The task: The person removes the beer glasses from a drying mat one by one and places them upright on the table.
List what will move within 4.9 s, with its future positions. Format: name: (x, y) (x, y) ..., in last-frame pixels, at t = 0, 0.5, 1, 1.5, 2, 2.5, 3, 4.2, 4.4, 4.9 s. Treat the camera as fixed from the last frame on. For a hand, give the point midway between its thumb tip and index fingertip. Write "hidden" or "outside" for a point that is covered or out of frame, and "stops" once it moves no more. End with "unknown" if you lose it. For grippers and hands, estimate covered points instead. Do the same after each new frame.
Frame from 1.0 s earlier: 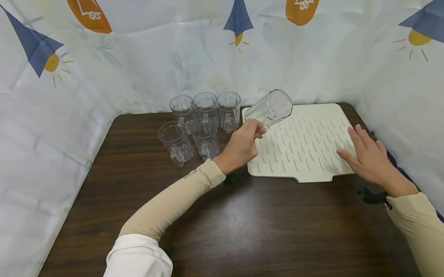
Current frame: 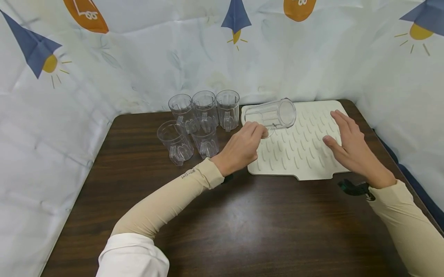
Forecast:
clear beer mug: (271, 115) (272, 123) (270, 126) (269, 127) (267, 130) (267, 131) (268, 130) (279, 121) stops
left hand: (249, 138) (258, 140) (259, 144) (260, 146) (262, 149) (262, 151) (263, 152) (252, 131) (247, 131) (244, 132)
right hand: (323, 123) (311, 121) (301, 119) (292, 123) (284, 128) (281, 131) (283, 130) (294, 121) stops

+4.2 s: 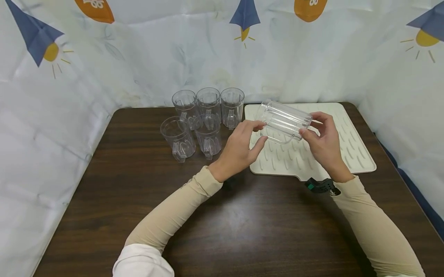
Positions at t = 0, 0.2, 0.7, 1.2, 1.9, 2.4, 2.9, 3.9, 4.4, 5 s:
clear beer mug: (284, 121) (286, 121) (287, 120) (285, 121) (283, 120) (282, 120) (281, 119) (281, 114) (280, 112) (277, 111)
left hand: (259, 131) (254, 130) (249, 131) (254, 134) (259, 134) (261, 134) (259, 132) (258, 130) (257, 129) (254, 128)
right hand: (300, 121) (302, 121) (303, 121) (303, 123) (300, 123) (299, 123) (298, 123) (310, 116) (320, 114) (336, 118)

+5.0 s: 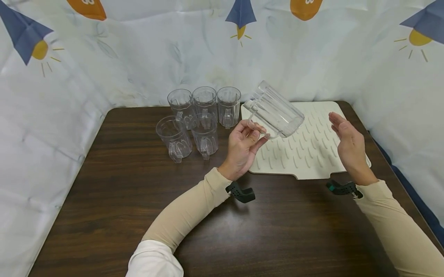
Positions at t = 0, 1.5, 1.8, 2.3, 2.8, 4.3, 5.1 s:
clear beer mug: (275, 110) (254, 131) (250, 135) (244, 137) (235, 137) stops
left hand: (252, 128) (237, 149) (235, 155) (231, 159) (226, 157) stops
right hand: (332, 117) (335, 140) (337, 144) (338, 151) (338, 153) unknown

